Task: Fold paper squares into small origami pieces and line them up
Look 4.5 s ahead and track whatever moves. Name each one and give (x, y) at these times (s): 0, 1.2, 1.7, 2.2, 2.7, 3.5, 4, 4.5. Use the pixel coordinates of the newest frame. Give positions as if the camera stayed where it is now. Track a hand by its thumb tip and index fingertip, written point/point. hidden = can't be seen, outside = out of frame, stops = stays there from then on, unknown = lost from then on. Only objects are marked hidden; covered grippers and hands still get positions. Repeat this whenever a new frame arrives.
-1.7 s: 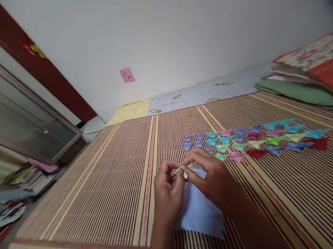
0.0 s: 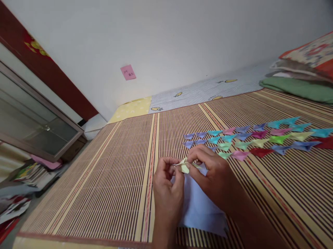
left hand: (180, 164)/(179, 164) (182, 169)/(189, 168) (184, 167)/(190, 167) (180, 166)/(187, 166) (182, 166)/(190, 167) (181, 165)/(188, 167) (180, 165)/(188, 166) (184, 166)/(191, 167)

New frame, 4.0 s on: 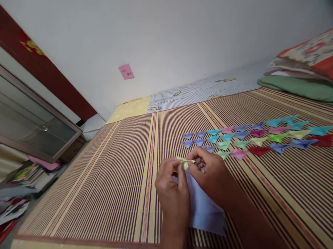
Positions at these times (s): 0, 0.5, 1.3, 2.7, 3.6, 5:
pale yellow origami piece: (186, 163) (187, 165) (183, 167) (180, 166) (176, 163) (172, 166)
left hand: (179, 165)/(186, 165) (183, 166)/(190, 166) (189, 166)/(183, 157) (180, 160)/(179, 158) (180, 161)/(173, 156) (175, 158)/(175, 158)
right hand: (191, 163)/(190, 165) (192, 162)/(192, 167) (191, 164)/(191, 167) (188, 163)/(190, 168) (190, 159)/(189, 164) (183, 165)/(180, 172)

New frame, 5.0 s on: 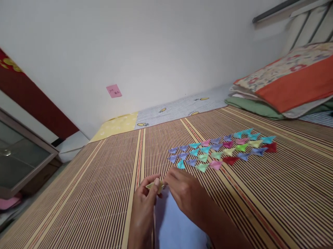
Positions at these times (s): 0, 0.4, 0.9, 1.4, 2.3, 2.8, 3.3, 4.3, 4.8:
pale yellow origami piece: (158, 185) (189, 148) (162, 152) hidden hidden hidden hidden (163, 155) (163, 155)
left hand: (161, 177)/(162, 177) (144, 175)/(146, 173) (143, 176)/(145, 173) (142, 176)/(145, 174) (142, 176)/(145, 174) (142, 176)/(145, 174) (143, 175)/(147, 174) (133, 179)/(136, 175) unknown
right hand: (168, 183)/(165, 191) (202, 149)/(198, 152) (164, 151)/(163, 146) unknown

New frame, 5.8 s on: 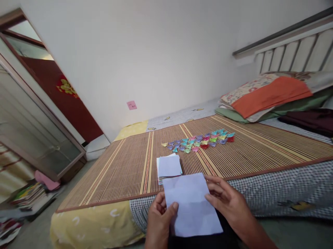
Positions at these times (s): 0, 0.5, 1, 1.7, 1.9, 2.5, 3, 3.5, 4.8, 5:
lavender paper square: (191, 204) (187, 201) (187, 197) (194, 208) (193, 205) (180, 206) (183, 200) (183, 198) (200, 209) (188, 210)
left hand: (179, 202)/(173, 193) (175, 201)/(170, 193) (176, 206)/(178, 212) (176, 204)/(170, 195) (173, 205)/(185, 204) (174, 200)/(179, 196) (185, 209)/(188, 204) (188, 207)/(188, 203) (196, 212)/(202, 211) (185, 212)/(189, 203)
right hand: (205, 191)/(202, 180) (202, 203)/(196, 192) (207, 201)/(206, 206) (209, 197)/(207, 201) (208, 220)/(194, 222) (205, 221)/(197, 219) (201, 206)/(204, 219) (199, 204)/(205, 216) (197, 208)/(192, 202) (193, 211)/(193, 220)

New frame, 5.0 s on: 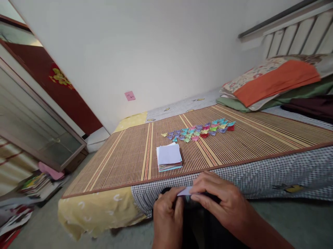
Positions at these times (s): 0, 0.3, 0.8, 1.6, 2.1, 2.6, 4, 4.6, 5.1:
lavender paper square: (187, 192) (186, 187) (185, 186) (191, 192) (191, 197) (190, 197) (185, 190) (188, 187) (192, 200)
left hand: (184, 194)/(188, 185) (181, 195)/(184, 185) (181, 191)/(181, 195) (191, 194)/(196, 195) (191, 199)/(198, 201) (189, 199)/(191, 211) (193, 199)/(197, 206) (187, 195)/(189, 200) (183, 194)/(186, 200)
right hand: (193, 192)/(192, 200) (197, 205)/(190, 212) (197, 191)/(200, 200) (200, 190)/(203, 199) (198, 191)/(202, 200) (199, 193)/(203, 202) (197, 181)/(196, 198) (200, 185)/(204, 198) (194, 187)/(190, 188)

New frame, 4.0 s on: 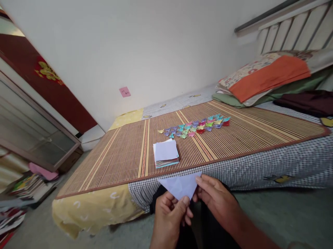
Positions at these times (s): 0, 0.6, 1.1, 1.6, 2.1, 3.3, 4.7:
lavender paper square: (182, 186) (185, 182) (188, 196) (187, 189) (177, 191) (184, 198) (190, 202)
left hand: (190, 194)/(193, 201) (184, 190)/(186, 195) (180, 189)/(183, 196) (179, 185)/(183, 191) (178, 188)/(168, 172) (182, 189)/(178, 186) (184, 195)/(189, 192)
right hand: (194, 177)/(192, 193) (197, 181)/(201, 193) (191, 183)/(187, 184) (187, 187)/(191, 200) (186, 184)/(177, 184) (186, 186)/(189, 193) (187, 176)/(182, 177)

